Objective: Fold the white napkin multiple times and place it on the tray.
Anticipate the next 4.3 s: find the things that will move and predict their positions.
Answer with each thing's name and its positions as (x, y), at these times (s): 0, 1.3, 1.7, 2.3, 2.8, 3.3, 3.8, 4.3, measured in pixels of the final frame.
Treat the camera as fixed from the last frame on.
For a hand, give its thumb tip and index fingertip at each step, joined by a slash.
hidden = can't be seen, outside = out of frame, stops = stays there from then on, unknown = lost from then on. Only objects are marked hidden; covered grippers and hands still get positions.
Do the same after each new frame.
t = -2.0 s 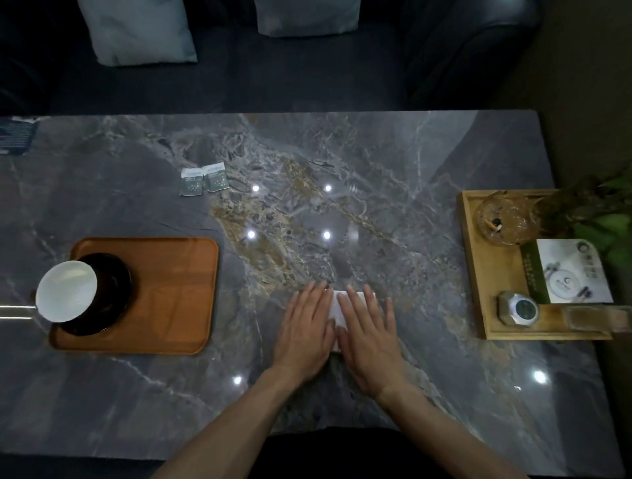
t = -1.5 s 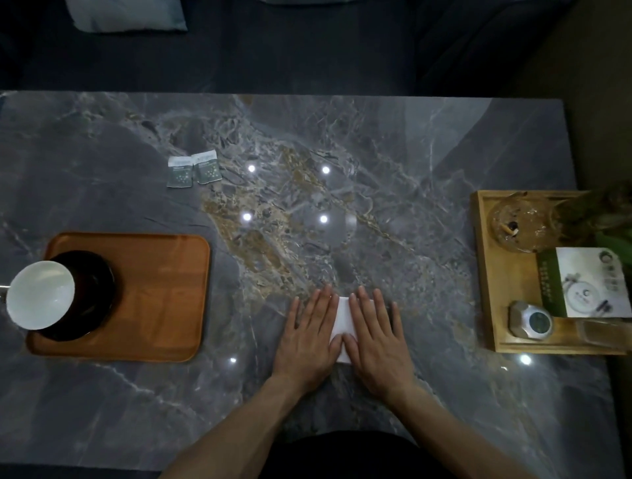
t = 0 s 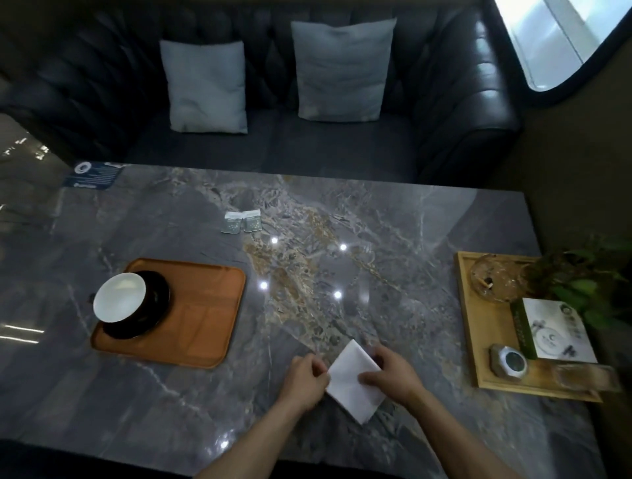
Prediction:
white folded napkin: (355, 382) (255, 381) (191, 356) (161, 362) (179, 353) (201, 343) (211, 336) (210, 336)
left hand: (327, 378)/(324, 375) (189, 356)/(205, 363) (127, 319)/(145, 335) (109, 322)/(131, 334) (148, 319)/(148, 337) (170, 339)/(176, 319) (186, 347)/(184, 313) (175, 356)/(178, 343)
right hand: (360, 377)/(366, 366) (277, 352)/(270, 352) (202, 324)/(195, 339) (185, 330)/(172, 353) (172, 348)/(183, 347) (207, 334)/(219, 331) (207, 349)/(233, 325) (204, 360)/(215, 350)

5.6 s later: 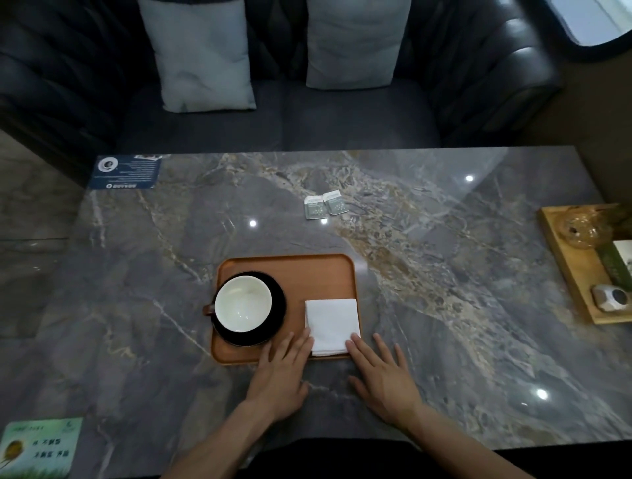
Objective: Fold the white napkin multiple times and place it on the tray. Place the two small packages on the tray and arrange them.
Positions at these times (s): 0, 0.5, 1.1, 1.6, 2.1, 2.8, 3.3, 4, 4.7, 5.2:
small white-topped sachet: (315, 207) (315, 207) (315, 207) (315, 207) (317, 208) (311, 214) (306, 243) (314, 277) (318, 273) (318, 273)
small white-topped sachet: (335, 203) (335, 203) (335, 203) (335, 203) (334, 205) (346, 219) (351, 250) (342, 282) (334, 277) (334, 275)
left hand: (308, 378)/(311, 333) (325, 342)/(317, 324) (303, 241)/(294, 233) (302, 208)/(297, 194) (317, 211)/(311, 193) (311, 215)/(307, 214) (307, 244)/(305, 243) (310, 273)/(310, 274) (315, 272)/(315, 259) (315, 277)/(316, 257)
right hand: (351, 375)/(350, 340) (368, 339)/(364, 327) (369, 231)/(365, 225) (343, 203)/(337, 187) (337, 209)/(329, 190) (352, 216)/(353, 211) (352, 252)/(354, 247) (347, 277)/(346, 270) (341, 285)/(338, 266) (339, 291)/(338, 269)

